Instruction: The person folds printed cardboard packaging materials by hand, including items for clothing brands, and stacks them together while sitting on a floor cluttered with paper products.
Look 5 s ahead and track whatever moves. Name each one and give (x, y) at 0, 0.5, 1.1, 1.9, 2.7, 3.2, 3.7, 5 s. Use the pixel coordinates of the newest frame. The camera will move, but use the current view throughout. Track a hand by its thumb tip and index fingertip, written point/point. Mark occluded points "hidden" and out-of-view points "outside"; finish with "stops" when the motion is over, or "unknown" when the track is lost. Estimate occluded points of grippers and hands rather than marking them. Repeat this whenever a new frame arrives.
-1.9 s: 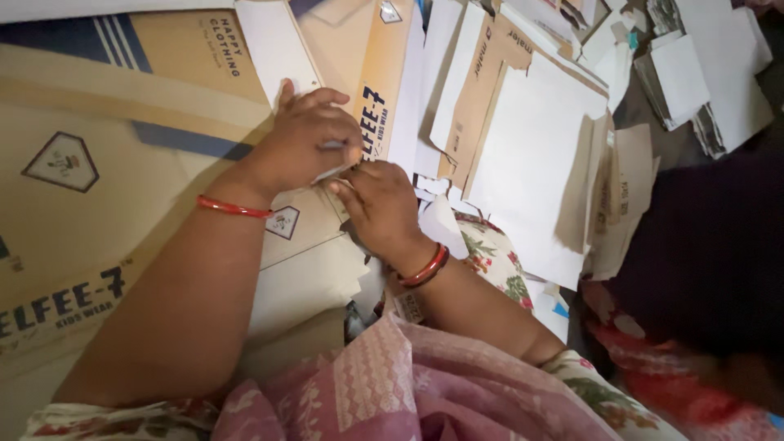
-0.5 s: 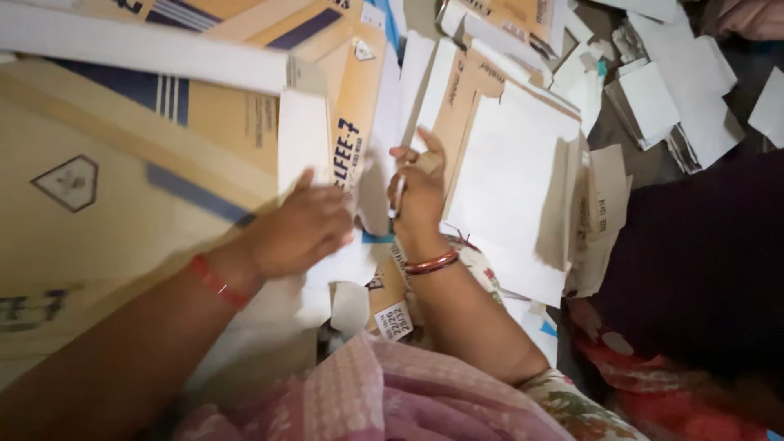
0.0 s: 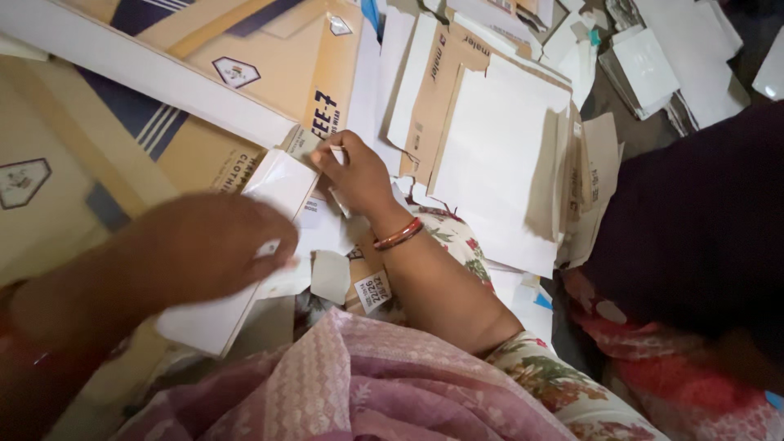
tan Selfee-7 flattened box: (67, 165) (58, 175) (50, 206) (48, 231) (35, 228) (40, 228) (36, 232) (115, 178)
left hand: (297, 268)/(290, 255) (254, 328)/(287, 283) (284, 148)/(293, 132) (296, 164)/(295, 166) (289, 165)/(284, 169) (273, 142)/(268, 145) (272, 149)/(266, 153) (282, 318)/(296, 293)
right hand: (317, 157)/(326, 152) (310, 154)/(320, 120) (309, 167)/(315, 151) (296, 183)/(314, 188) (291, 206)/(321, 204) (293, 193)/(297, 187) (298, 199)/(304, 196) (374, 149)/(379, 125)

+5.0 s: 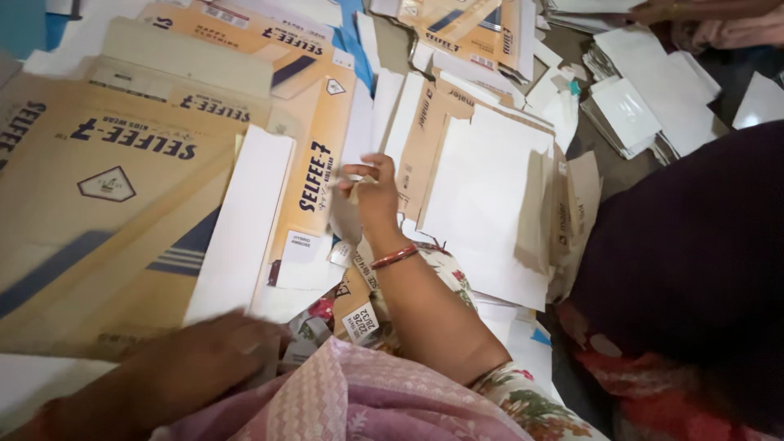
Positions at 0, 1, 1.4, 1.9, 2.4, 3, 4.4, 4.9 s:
tan Selfee-7 flattened box: (104, 220) (147, 216) (137, 210) (90, 213) (87, 204) (102, 201) (92, 199) (101, 197)
left hand: (261, 358)/(278, 331) (264, 288)/(296, 242) (253, 303)/(301, 257) (304, 202)/(301, 162) (293, 194)/(295, 173) (293, 191)/(303, 167) (306, 160)/(304, 130) (307, 162)/(301, 155)
right hand: (362, 187)/(366, 164) (345, 155)/(338, 159) (334, 176)/(338, 177) (326, 186)/(322, 186) (324, 184)/(332, 194) (335, 176)/(340, 176) (318, 188)/(330, 188) (317, 199)/(333, 205)

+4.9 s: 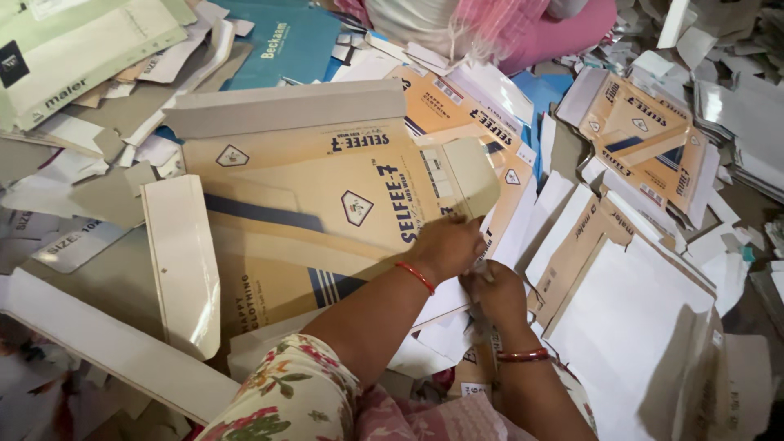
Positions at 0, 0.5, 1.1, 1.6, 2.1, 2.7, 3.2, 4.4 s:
tan Selfee-7 flattened box: (318, 218) (318, 216) (306, 212) (319, 202) (333, 205) (317, 204) (327, 214) (328, 207)
small tan cardboard tab: hidden hidden hidden (472, 250) (494, 256) (510, 265) (500, 271) hidden
left hand: (481, 243)/(473, 236) (478, 236)/(469, 232) (481, 268)/(479, 244) (445, 287)/(452, 247) (457, 287)/(464, 251) (429, 304)/(439, 254) (383, 325)/(389, 315) (213, 253)/(191, 266)
right hand: (469, 276)/(479, 285) (466, 279)/(469, 276) (472, 275)/(466, 269) (461, 254)/(462, 247) (482, 253)/(480, 248) (518, 258)/(515, 250) (518, 245)/(513, 253) (439, 262)/(456, 243)

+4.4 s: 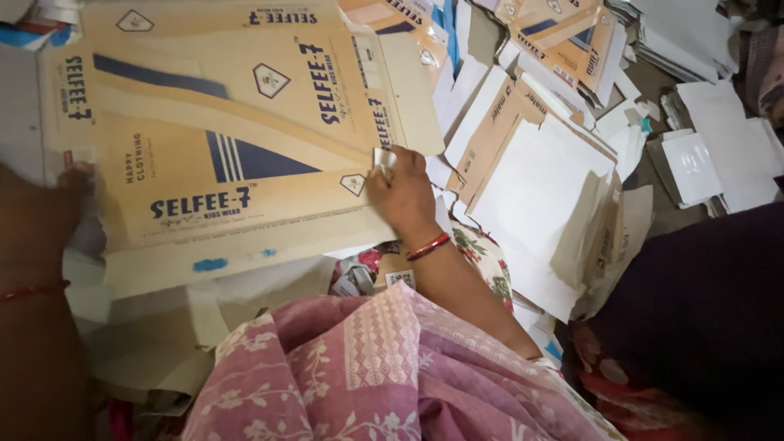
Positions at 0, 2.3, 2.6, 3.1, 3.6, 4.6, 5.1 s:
tan Selfee-7 flattened box: (233, 110) (572, 98) (554, 173) (558, 175) (536, 191) stops
orange Selfee-7 flattened box with white flaps: (386, 18) (386, 18) (386, 18) (386, 18) (386, 18) (422, 108) (398, 102)
right hand: (372, 170)/(390, 146) (573, 210)/(583, 205) (517, 264)/(515, 269) (537, 273)/(542, 271) (485, 299)/(488, 289) (399, 212)/(400, 189) (408, 202)/(422, 185)

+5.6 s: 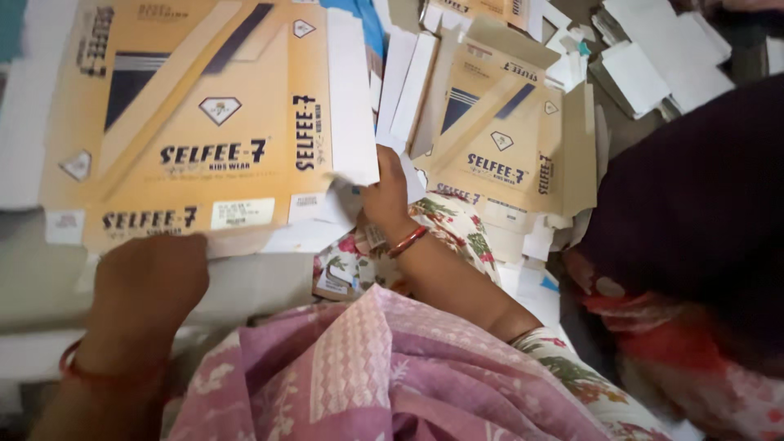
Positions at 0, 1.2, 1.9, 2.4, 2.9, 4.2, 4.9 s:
orange Selfee-7 flattened box with white flaps: (202, 88) (162, 91) (177, 92) (186, 92) (181, 91) (150, 72) (168, 86)
left hand: (183, 256)/(184, 266) (260, 247)/(259, 227) (282, 245)/(272, 234) (288, 246)/(276, 227) (291, 252)/(279, 214) (257, 241)/(258, 228) (261, 214)/(262, 212)
right hand: (366, 183)/(366, 151) (289, 217)/(282, 209) (298, 205)/(294, 201) (311, 185)/(310, 186) (319, 188)/(323, 189) (281, 221)/(270, 208) (275, 221)/(268, 210)

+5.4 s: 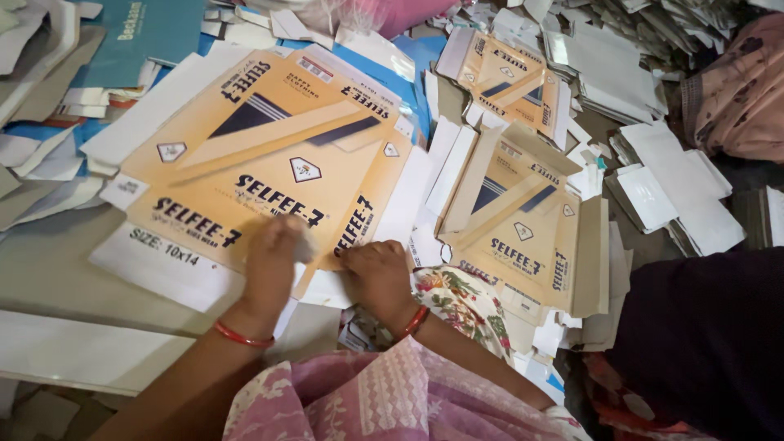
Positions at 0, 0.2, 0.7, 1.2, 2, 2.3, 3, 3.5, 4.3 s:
orange Selfee-7 flattened box with white flaps: (288, 149) (285, 150) (275, 148) (279, 150) (190, 78) (199, 94) (217, 125) (249, 129) (207, 113)
small white cardboard tab: (301, 243) (308, 243) (409, 219) (409, 223) (403, 226) (402, 230) hidden hidden hidden
left hand: (299, 226)/(306, 230) (302, 229)/(307, 229) (283, 218)/(256, 180) (119, 177)/(116, 194) (121, 137)/(142, 151) (126, 136)/(155, 138) (309, 232)/(311, 232) (286, 198)/(290, 192) (287, 246)/(294, 235)
right hand: (347, 265)/(341, 257) (344, 276)/(339, 257) (411, 223)/(414, 224) (417, 220)/(425, 214) (410, 223)/(417, 216) (406, 224)/(412, 217) (367, 251)/(373, 222) (316, 266)/(313, 228) (305, 257)/(295, 244)

